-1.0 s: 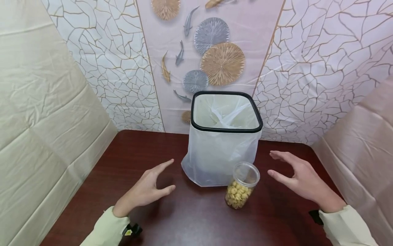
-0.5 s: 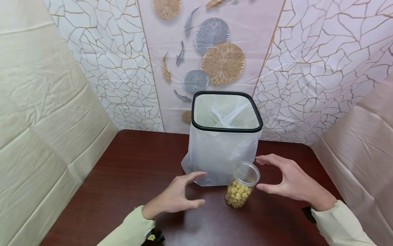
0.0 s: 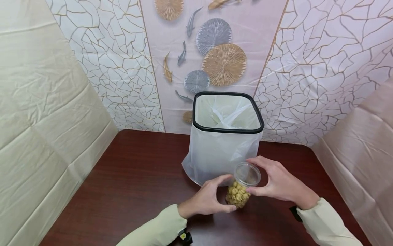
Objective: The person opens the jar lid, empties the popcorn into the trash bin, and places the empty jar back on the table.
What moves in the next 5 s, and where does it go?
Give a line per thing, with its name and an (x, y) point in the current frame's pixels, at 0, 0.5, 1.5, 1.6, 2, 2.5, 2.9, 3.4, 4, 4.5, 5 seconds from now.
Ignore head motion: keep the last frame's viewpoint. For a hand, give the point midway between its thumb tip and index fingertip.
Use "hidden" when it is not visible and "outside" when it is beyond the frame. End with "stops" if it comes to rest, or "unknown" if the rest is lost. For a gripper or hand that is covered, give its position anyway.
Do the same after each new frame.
clear plastic jar: (242, 186) (241, 186) (227, 186) (225, 186) (213, 183) (201, 182) (197, 182) (197, 182) (197, 183) (199, 189) (197, 184)
clear round jar lid: (247, 174) (247, 174) (234, 175) (233, 175) (226, 177) (218, 180) (217, 179) (218, 180) (218, 181) (219, 187) (215, 181)
yellow popcorn: (238, 194) (238, 193) (222, 192) (220, 191) (208, 187) (197, 186) (194, 184) (195, 185) (197, 186) (197, 191) (195, 187)
left hand: (238, 190) (248, 186) (236, 185) (234, 184) (221, 182) (210, 180) (206, 178) (207, 179) (209, 183) (210, 189) (208, 186)
right hand: (249, 175) (245, 175) (232, 176) (231, 176) (227, 176) (220, 179) (218, 179) (219, 180) (219, 181) (220, 187) (220, 181)

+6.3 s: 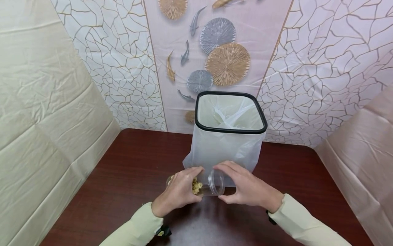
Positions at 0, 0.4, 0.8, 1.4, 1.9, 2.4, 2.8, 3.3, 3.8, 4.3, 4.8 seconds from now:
clear plastic jar: (196, 183) (196, 183) (196, 183) (196, 184) (197, 183) (197, 183) (198, 184) (198, 183) (198, 184) (191, 182) (180, 179)
clear round jar lid: (217, 182) (217, 182) (217, 182) (218, 183) (219, 182) (220, 182) (219, 182) (220, 182) (220, 182) (231, 180) (251, 187)
yellow popcorn: (195, 186) (195, 185) (195, 186) (196, 187) (197, 186) (197, 186) (198, 186) (198, 186) (198, 187) (191, 185) (176, 181)
left hand: (207, 183) (208, 183) (208, 183) (208, 183) (209, 183) (209, 183) (210, 183) (210, 184) (209, 184) (203, 181) (188, 178)
right hand: (220, 182) (222, 179) (223, 180) (223, 183) (223, 178) (222, 181) (225, 182) (223, 181) (222, 182) (233, 179) (251, 185)

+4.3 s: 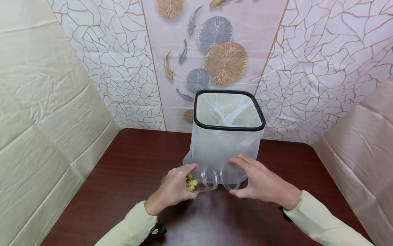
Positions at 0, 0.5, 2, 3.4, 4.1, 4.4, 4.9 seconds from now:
clear plastic jar: (191, 180) (179, 177) (161, 150) (169, 101) (179, 93) (183, 93) (187, 87)
clear round jar lid: (230, 177) (250, 184) (254, 210) stops
yellow popcorn: (190, 183) (176, 180) (157, 154) (143, 97) (154, 87) (200, 105) (208, 113)
left hand: (202, 179) (187, 176) (169, 150) (184, 102) (190, 94) (197, 90) (208, 85)
right hand: (232, 176) (250, 182) (268, 158) (256, 116) (257, 116) unknown

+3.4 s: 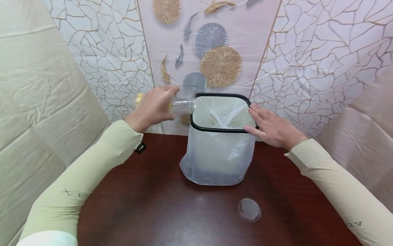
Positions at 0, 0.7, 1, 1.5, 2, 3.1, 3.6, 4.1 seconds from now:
clear plastic jar: (166, 103) (176, 96) (180, 96) (184, 90) (183, 89) (163, 131) (165, 146) (164, 149)
yellow popcorn: (141, 100) (151, 90) (196, 107) (204, 115) hidden hidden hidden hidden
left hand: (180, 104) (187, 97) (193, 92) (203, 88) (201, 86) (174, 128) (174, 141) (173, 143)

